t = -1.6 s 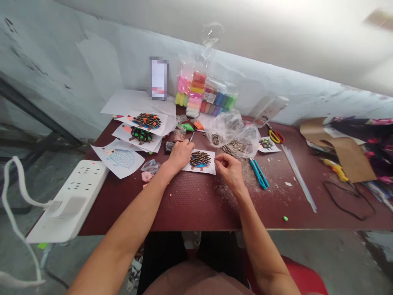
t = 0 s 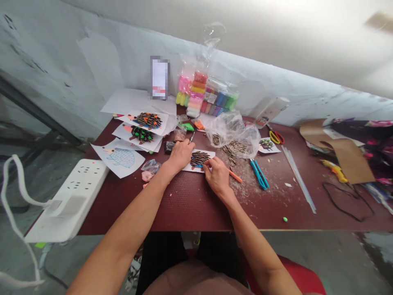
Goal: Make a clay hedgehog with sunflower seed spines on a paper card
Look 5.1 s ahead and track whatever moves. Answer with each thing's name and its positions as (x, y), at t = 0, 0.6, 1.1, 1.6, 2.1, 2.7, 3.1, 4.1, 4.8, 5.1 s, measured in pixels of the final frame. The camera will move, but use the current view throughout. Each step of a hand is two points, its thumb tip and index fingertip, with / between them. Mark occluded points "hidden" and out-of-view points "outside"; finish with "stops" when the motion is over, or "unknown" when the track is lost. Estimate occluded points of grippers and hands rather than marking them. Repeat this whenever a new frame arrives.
sunflower seed: hidden hidden hidden (229, 152) (213, 162) (207, 165) (207, 165) hidden hidden hidden
sunflower seed: hidden hidden hidden hidden hidden hidden hidden hidden (232, 150) (219, 153)
right hand: (205, 165)/(203, 168) (206, 165)/(203, 166) (230, 158)/(228, 160) (230, 155)/(226, 155) (215, 163)/(212, 164) (209, 166)/(207, 167) (209, 166)/(207, 168) (228, 158)/(224, 158) (232, 152)/(229, 155) (221, 159)/(215, 156)

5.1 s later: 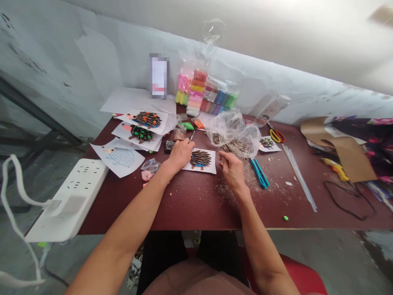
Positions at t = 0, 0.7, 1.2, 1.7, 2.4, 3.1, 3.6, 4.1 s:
sunflower seed: (219, 152) (202, 165) (202, 164) (200, 164) hidden hidden hidden hidden
right hand: (222, 158)/(216, 155) (204, 165)/(201, 168) (203, 165)/(200, 167) (202, 164)/(200, 168) (230, 155)/(228, 155) (225, 152)/(224, 152) (224, 153)/(224, 155) (217, 159)/(217, 163)

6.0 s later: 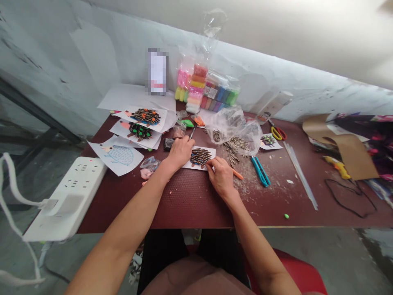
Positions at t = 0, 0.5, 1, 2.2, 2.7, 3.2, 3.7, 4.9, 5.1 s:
left hand: (190, 146)/(192, 147) (190, 146)/(192, 147) (190, 146)/(193, 144) (185, 145)/(188, 146) (182, 146)/(188, 145) (179, 142)/(185, 143) (179, 141)/(185, 143) (182, 144)/(185, 147) (182, 144)/(185, 147)
right hand: (207, 164)/(205, 167) (207, 162)/(205, 167) (221, 158)/(217, 161) (216, 149)/(210, 150) (217, 151)/(210, 150) (220, 151)/(212, 147) (216, 153)/(210, 151) (216, 154)/(210, 153) (215, 154)/(210, 154)

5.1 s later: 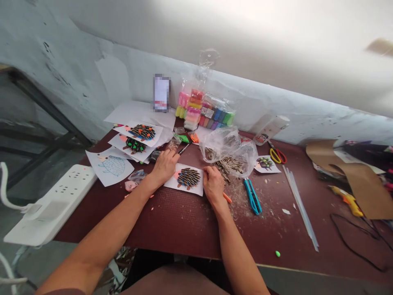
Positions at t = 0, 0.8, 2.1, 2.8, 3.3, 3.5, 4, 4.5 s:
left hand: (174, 159)/(177, 162) (174, 160)/(176, 162) (175, 157)/(178, 159) (173, 158)/(177, 162) (178, 146)/(178, 150) (177, 144)/(177, 149) (170, 139)/(173, 139) (169, 142)/(174, 140)
right hand: (205, 172)/(201, 171) (204, 173)/(200, 172) (205, 170)/(201, 170) (206, 171)/(202, 169) (206, 172)/(202, 170) (206, 170)/(202, 170) (201, 164)/(198, 165) (185, 142)/(182, 140)

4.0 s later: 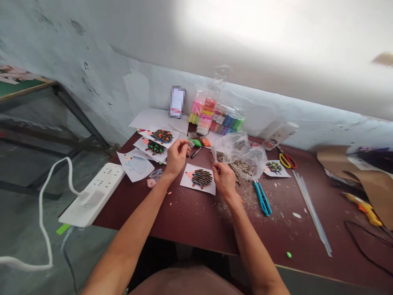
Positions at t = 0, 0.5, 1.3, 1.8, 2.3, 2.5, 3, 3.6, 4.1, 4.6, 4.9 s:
green clay in clear wrapper: (196, 143) (194, 142) (197, 146) (201, 160) (201, 163) (198, 166) (198, 165) (197, 162) (188, 158) (186, 169) (185, 171)
left hand: (187, 143)/(189, 143) (186, 145)/(190, 144) (198, 150)/(194, 142) (204, 161)/(199, 160) (205, 161)/(203, 162) (203, 161)/(201, 163) (206, 162)/(201, 165) (201, 164)/(196, 166) (191, 152)/(195, 151) (197, 160)/(199, 159) (200, 160)/(199, 163)
right hand: (214, 166)/(210, 167) (198, 146)/(195, 144) (199, 151)/(201, 152) (208, 158)/(207, 161) (208, 161)/(207, 166) (208, 162)/(208, 165) (203, 166)/(201, 165) (207, 166)/(206, 169) (212, 162)/(208, 161) (209, 162)/(210, 166) (210, 162)/(211, 165)

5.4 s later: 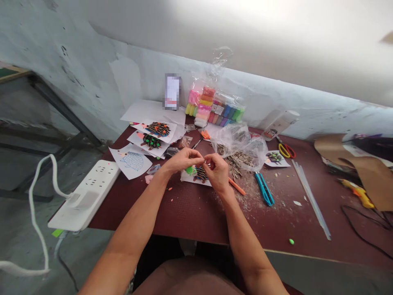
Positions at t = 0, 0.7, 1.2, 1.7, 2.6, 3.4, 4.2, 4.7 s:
green clay in clear wrapper: (190, 170) (189, 164) (191, 167) (188, 165) (189, 168) (185, 162) (187, 166) (188, 167)
left hand: (207, 162)/(203, 164) (206, 152)/(196, 156) (208, 157)/(199, 165) (203, 153)/(198, 160) (208, 159)/(200, 166) (198, 150)/(198, 150) (202, 155)/(200, 155) (201, 156)/(201, 157)
right hand: (202, 160)/(203, 163) (205, 158)/(201, 158) (202, 160)/(202, 161) (207, 158)/(206, 159) (203, 161)/(201, 163) (209, 164)/(207, 164) (207, 167)/(204, 168) (207, 167)/(204, 168)

